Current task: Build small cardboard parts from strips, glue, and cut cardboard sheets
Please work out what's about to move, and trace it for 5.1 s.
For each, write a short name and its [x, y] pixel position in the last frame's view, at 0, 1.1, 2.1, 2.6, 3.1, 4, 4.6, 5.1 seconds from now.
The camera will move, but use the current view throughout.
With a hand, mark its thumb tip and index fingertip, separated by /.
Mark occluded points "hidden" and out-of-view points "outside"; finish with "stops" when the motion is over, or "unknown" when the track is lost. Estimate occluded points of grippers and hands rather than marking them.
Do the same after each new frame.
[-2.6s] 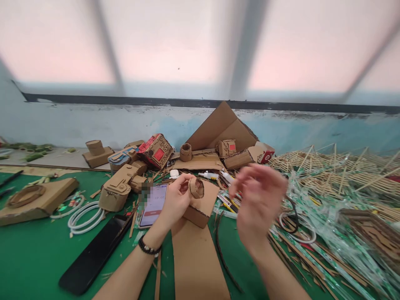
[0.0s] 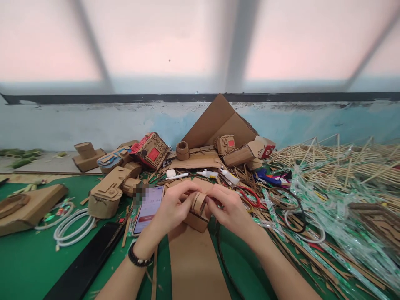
small cardboard ring: [199, 203] [200, 203] [204, 201] [203, 184] [195, 178] [197, 179] [203, 181] [207, 181]
left hand: [197, 192]/[201, 196] [196, 192]/[199, 195] [202, 186]/[204, 186] [201, 185]/[194, 182] [194, 180]/[187, 181] [195, 181]/[189, 182] [198, 187]/[198, 188] [199, 187]/[201, 184]
right hand: [208, 197]/[206, 205] [208, 196]/[203, 201] [215, 194]/[202, 190] [212, 190]/[207, 177] [215, 184]/[215, 192] [216, 182]/[217, 197] [204, 191]/[205, 194] [209, 189]/[210, 194]

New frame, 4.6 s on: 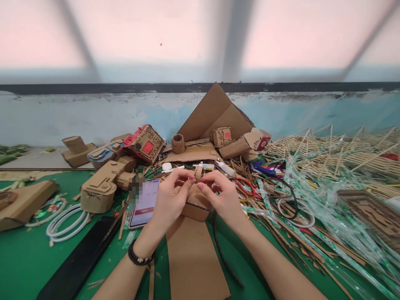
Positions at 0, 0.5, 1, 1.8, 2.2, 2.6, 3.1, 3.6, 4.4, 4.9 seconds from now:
small cardboard ring: [198, 173] [202, 173] [200, 172] [199, 172] [197, 171] [187, 166] [189, 167] [193, 169] [202, 170] [200, 172]
left hand: [193, 179]/[193, 180] [194, 179]/[196, 176] [196, 181]/[197, 182] [197, 182]/[195, 186] [196, 179]/[194, 184] [187, 170]/[184, 173] [187, 169]/[186, 173] [190, 171]/[188, 175] [199, 178]/[194, 183] [201, 180]/[196, 181]
right hand: [200, 183]/[200, 186] [204, 181]/[206, 186] [203, 181]/[203, 185] [203, 182]/[203, 185] [204, 179]/[204, 185] [211, 173]/[213, 181] [210, 174]/[213, 184] [206, 179]/[205, 173] [205, 183]/[203, 179] [206, 182]/[202, 179]

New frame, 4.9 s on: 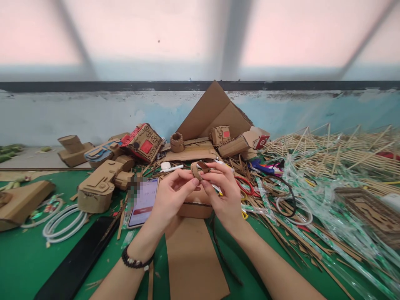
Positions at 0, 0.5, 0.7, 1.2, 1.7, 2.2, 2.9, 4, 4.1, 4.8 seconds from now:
small cardboard ring: [199, 171] [200, 169] [203, 170] [203, 177] [203, 180] stops
left hand: [200, 179]/[195, 180] [196, 179]/[195, 158] [196, 179]/[196, 159] [199, 179]/[200, 168] [199, 176]/[200, 173] [199, 178]/[200, 172] [201, 181]/[201, 175] stops
right hand: [205, 181]/[201, 178] [206, 181]/[201, 176] [209, 178]/[205, 176] [208, 177]/[207, 171] [209, 176]/[207, 174] [206, 179]/[205, 175] stops

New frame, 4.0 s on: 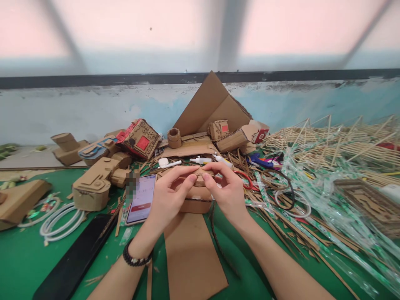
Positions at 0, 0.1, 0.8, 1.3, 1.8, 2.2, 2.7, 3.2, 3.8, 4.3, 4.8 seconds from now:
left hand: [197, 176]/[199, 169] [197, 175]/[199, 169] [197, 178]/[199, 170] [193, 179]/[199, 178] [193, 181]/[197, 181] [192, 180]/[196, 181] [190, 179]/[194, 175] [188, 181]/[195, 176] [193, 177]/[191, 164] [194, 179]/[192, 170] [194, 178]/[193, 170]
right hand: [204, 175]/[202, 172] [204, 175]/[202, 172] [202, 174]/[201, 173] [198, 178]/[197, 177] [197, 179]/[196, 180] [197, 179]/[194, 179] [196, 179]/[194, 176] [195, 182]/[195, 176] [200, 178]/[199, 169] stops

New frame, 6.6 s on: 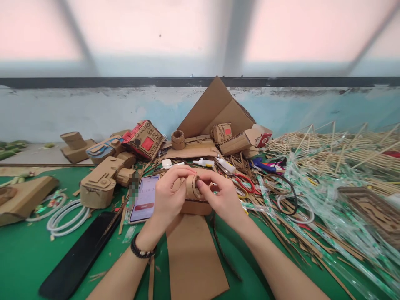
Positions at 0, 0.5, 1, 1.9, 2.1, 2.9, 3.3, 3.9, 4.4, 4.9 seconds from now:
small cardboard ring: [193, 187] [194, 189] [197, 190] [194, 189] [195, 190] [199, 193] [202, 195] [199, 192] stops
left hand: [193, 177]/[194, 178] [194, 180]/[196, 180] [194, 181]/[199, 182] [192, 179]/[195, 179] [192, 180]/[196, 181] [195, 183]/[201, 183] [198, 185]/[206, 186] [194, 182]/[203, 184] [198, 182]/[200, 182] [199, 182]/[201, 182]
right hand: [198, 182]/[193, 183] [197, 186]/[192, 187] [200, 185]/[198, 193] [196, 184]/[195, 186] [197, 187]/[203, 198] [202, 188]/[205, 200] [206, 190]/[208, 199] [204, 189]/[203, 197] [201, 190]/[197, 193] [205, 185]/[203, 193]

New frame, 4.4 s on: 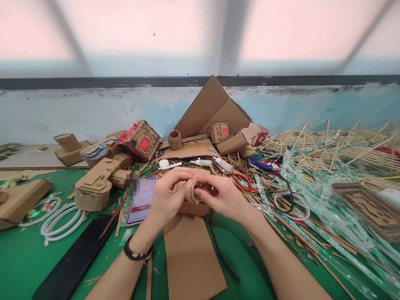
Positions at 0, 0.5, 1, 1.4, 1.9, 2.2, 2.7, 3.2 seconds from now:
small cardboard ring: [193, 192] [195, 192] [194, 193] [180, 183] [192, 194] [189, 192] [191, 196] [186, 189]
left hand: [194, 182]/[197, 182] [195, 182]/[198, 183] [191, 184]/[197, 185] [182, 173]/[182, 173] [192, 184]/[193, 181] [188, 182]/[191, 182] [190, 185]/[193, 184] [185, 178]/[187, 177]
right hand: [198, 190]/[194, 193] [201, 185]/[200, 193] [201, 186]/[198, 195] [197, 178]/[195, 185] [194, 192]/[206, 201] [187, 195]/[196, 203] [191, 193]/[198, 204] [194, 184]/[198, 198]

